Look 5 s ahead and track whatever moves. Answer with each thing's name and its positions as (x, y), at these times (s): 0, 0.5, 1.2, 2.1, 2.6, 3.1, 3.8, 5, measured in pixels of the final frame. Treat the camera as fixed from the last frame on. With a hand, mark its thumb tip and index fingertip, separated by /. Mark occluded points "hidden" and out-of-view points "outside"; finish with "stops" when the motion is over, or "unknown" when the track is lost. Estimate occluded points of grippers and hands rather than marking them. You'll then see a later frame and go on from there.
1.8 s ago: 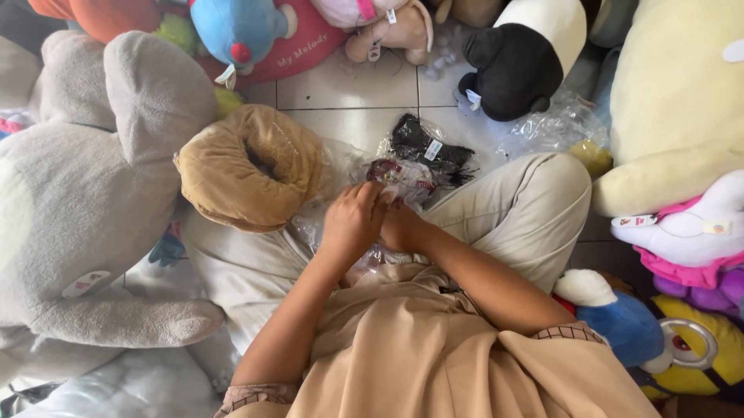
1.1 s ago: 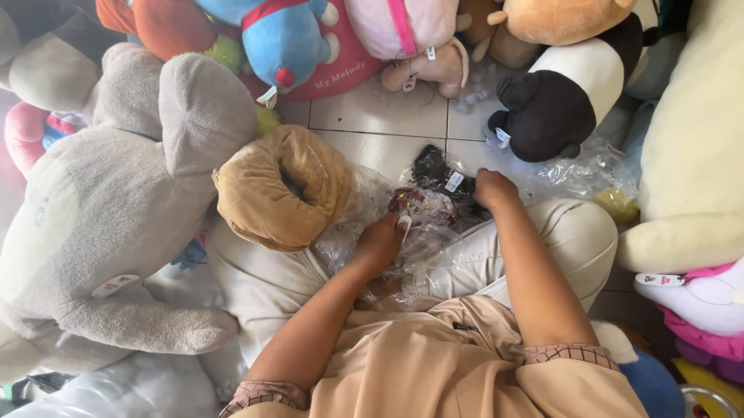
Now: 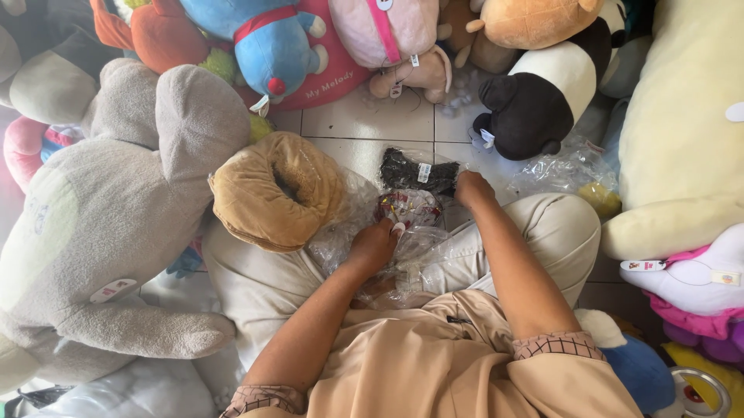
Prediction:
white oval hang tag: (398, 231) (396, 231) hidden hidden hidden hidden hidden (410, 188)
packet of black tag strings: (418, 173) (418, 173) (415, 162) (404, 163) (402, 165) (391, 158) stops
single black tag string: hidden hidden hidden hidden (465, 157) (442, 161) (436, 169) (432, 193)
left hand: (398, 232)/(391, 234) (396, 232)/(389, 234) (391, 233)/(382, 235) (430, 183)/(424, 182) (426, 183)/(420, 183) (409, 169)/(408, 173) (408, 169)/(405, 173) (411, 187)/(410, 195)
right hand: (467, 192)/(465, 188) (473, 184)/(467, 183) (464, 157)/(461, 155) (461, 152)/(457, 154) (478, 144)/(474, 144) (454, 161)/(449, 160) (435, 176)/(433, 177) (434, 190)/(430, 192)

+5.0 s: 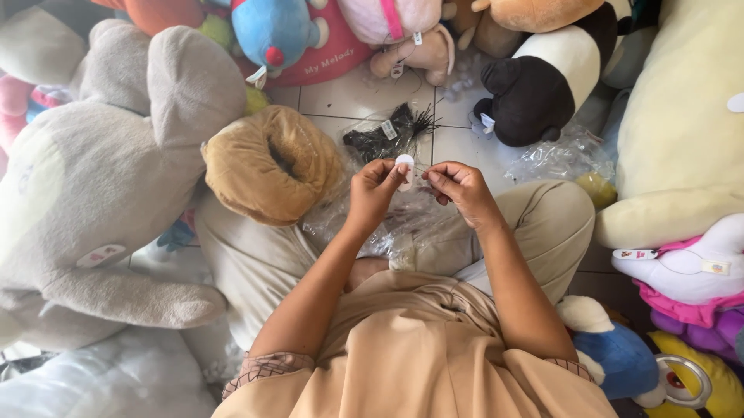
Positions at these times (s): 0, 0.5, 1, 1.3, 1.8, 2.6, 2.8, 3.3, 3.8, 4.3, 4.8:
white oval hang tag: (405, 170) (378, 192) (385, 191) (389, 195) (398, 198) (399, 205) (397, 205) hidden hidden hidden hidden
single black tag string: (427, 176) (402, 196) (428, 193) (492, 158) (408, 185) (400, 189) (399, 189) (401, 189) (404, 195) stops
left hand: (406, 168)/(404, 177) (379, 184)/(381, 190) (380, 185)/(383, 191) (389, 189)/(392, 188) (397, 193)/(399, 192) (397, 198)/(399, 191) (394, 197)/(396, 190) (396, 198)/(397, 192) (398, 201)/(399, 197) stops
right hand: (429, 173)/(425, 175) (408, 210)/(401, 198) (424, 201)/(419, 192) (485, 164)/(479, 156) (412, 186)/(411, 186) (407, 194)/(408, 194) (406, 197)/(408, 197) (406, 200)/(407, 201) (405, 202)/(403, 206) stops

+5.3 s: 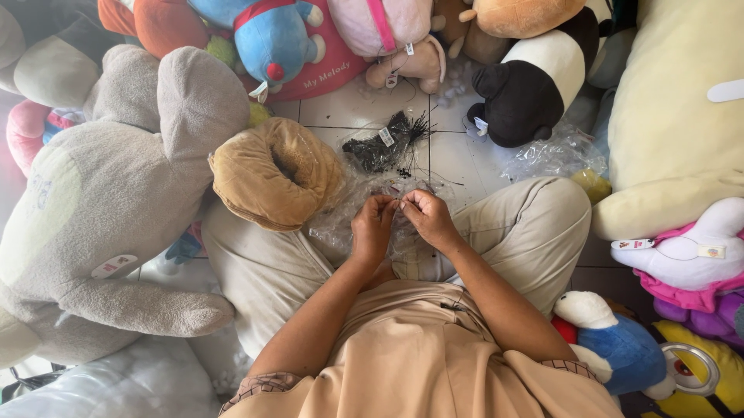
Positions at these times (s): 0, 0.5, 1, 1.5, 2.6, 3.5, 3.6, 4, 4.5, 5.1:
white oval hang tag: hidden hidden (397, 215) hidden (394, 222) (385, 202) (384, 201) (384, 195) (383, 203) hidden
single black tag string: (399, 200) (396, 200) (395, 199) (396, 203) (389, 211) (376, 195) (380, 194) (385, 191) (382, 196) (386, 198)
left hand: (395, 203)/(390, 202) (393, 204)/(394, 204) (388, 201)/(393, 202) (392, 207)/(395, 204) (368, 195)/(372, 198) (350, 187)/(354, 187) (352, 188)/(356, 187) (363, 191)/(365, 191) (376, 194)/(379, 195) (375, 194)/(379, 193)
right hand: (399, 203)/(398, 208) (398, 202)/(398, 205) (393, 201)/(393, 200) (393, 207)/(395, 206) (398, 212)/(399, 212) (412, 215)/(399, 188) (407, 204)/(399, 190) (401, 195)/(397, 188) (391, 203)/(387, 197) (391, 204)/(387, 200)

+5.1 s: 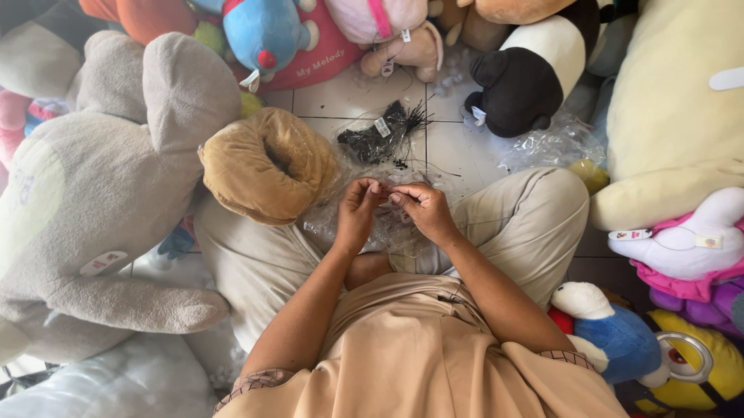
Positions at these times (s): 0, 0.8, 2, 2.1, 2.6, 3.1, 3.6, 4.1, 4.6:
tan plush neck pillow: (269, 165) (269, 165) (369, 158) (371, 162) (365, 159) (315, 140) (299, 157) (304, 176) (305, 183)
single black tag string: (387, 189) (399, 185) hidden hidden hidden (420, 166) (413, 163) (407, 173) (416, 169)
left hand: (375, 185)/(379, 184) (220, 219)/(220, 172) (349, 192)/(350, 173) (376, 210)/(363, 177) (378, 195)/(358, 173) (251, 174)/(263, 165) (215, 188)/(236, 173) (195, 191)/(217, 167) (158, 204)/(183, 165)
right hand: (392, 195)/(388, 192) (403, 186)/(397, 186) (409, 184)/(405, 186) (403, 186)/(401, 193) (400, 187)/(397, 194) (421, 174)/(413, 177) (420, 172)/(413, 169) (411, 183)/(406, 174) (420, 177)/(415, 170)

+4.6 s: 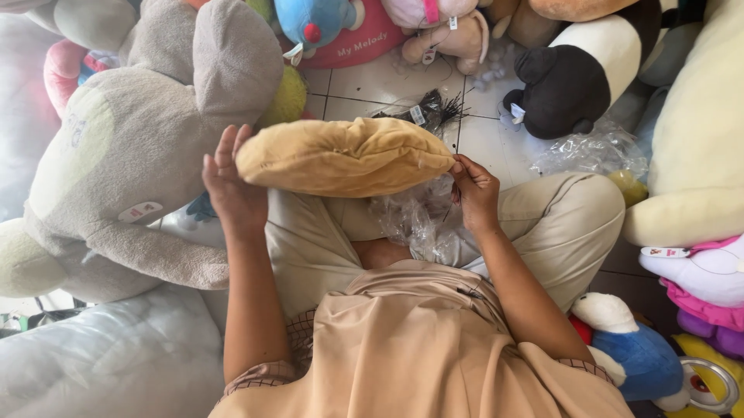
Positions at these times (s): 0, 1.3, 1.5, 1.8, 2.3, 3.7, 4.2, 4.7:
tan plush neck pillow: (344, 156) (377, 171) (373, 171) (374, 153) (383, 144) (379, 160) stops
white oval hang tag: hidden hidden hidden hidden hidden (415, 203) (422, 172) hidden
single black tag string: (455, 154) hidden hidden hidden hidden hidden (410, 194) (418, 193)
left hand: (208, 157)/(232, 124) (378, 225)/(374, 199) (375, 220)/(367, 199) (339, 184)/(315, 164) (302, 168)/(291, 156) (400, 206)/(396, 202) (413, 200)/(410, 198) (421, 204)/(415, 198)
right hand: (458, 163)/(453, 156) (448, 167)/(442, 166) (453, 164)/(446, 162) (469, 156)/(463, 155) (473, 157)/(463, 157) (418, 197)/(412, 184) (412, 201)/(410, 192) (421, 194)/(421, 188)

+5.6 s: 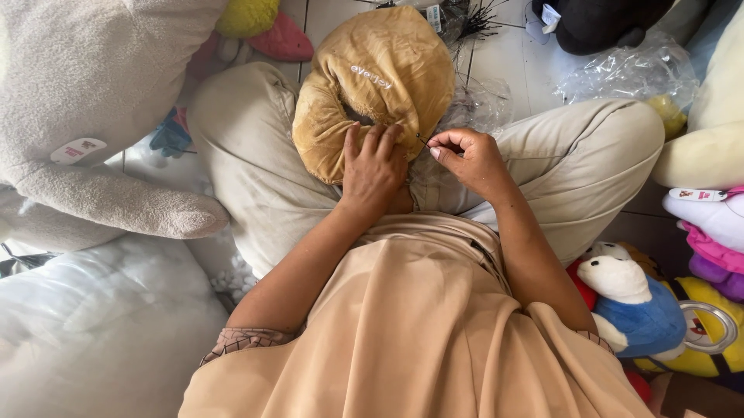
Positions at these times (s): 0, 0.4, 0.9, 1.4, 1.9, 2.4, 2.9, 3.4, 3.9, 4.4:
left hand: (404, 153)/(399, 149) (406, 154)/(399, 150) (413, 160)/(404, 154) (412, 151)/(405, 149) (412, 150)/(406, 149) (415, 153)/(408, 150) (412, 150)/(405, 150) (427, 145)/(426, 136) (414, 147)/(415, 125) (417, 150)/(417, 140)
right hand: (434, 151)/(431, 149) (432, 146)/(428, 145) (413, 151)/(412, 153) (425, 142)/(422, 144) (429, 148)/(428, 149) (421, 152)/(422, 152) (423, 147)/(419, 150) (440, 129)/(437, 121) (435, 132)/(437, 118) (423, 140)/(423, 129)

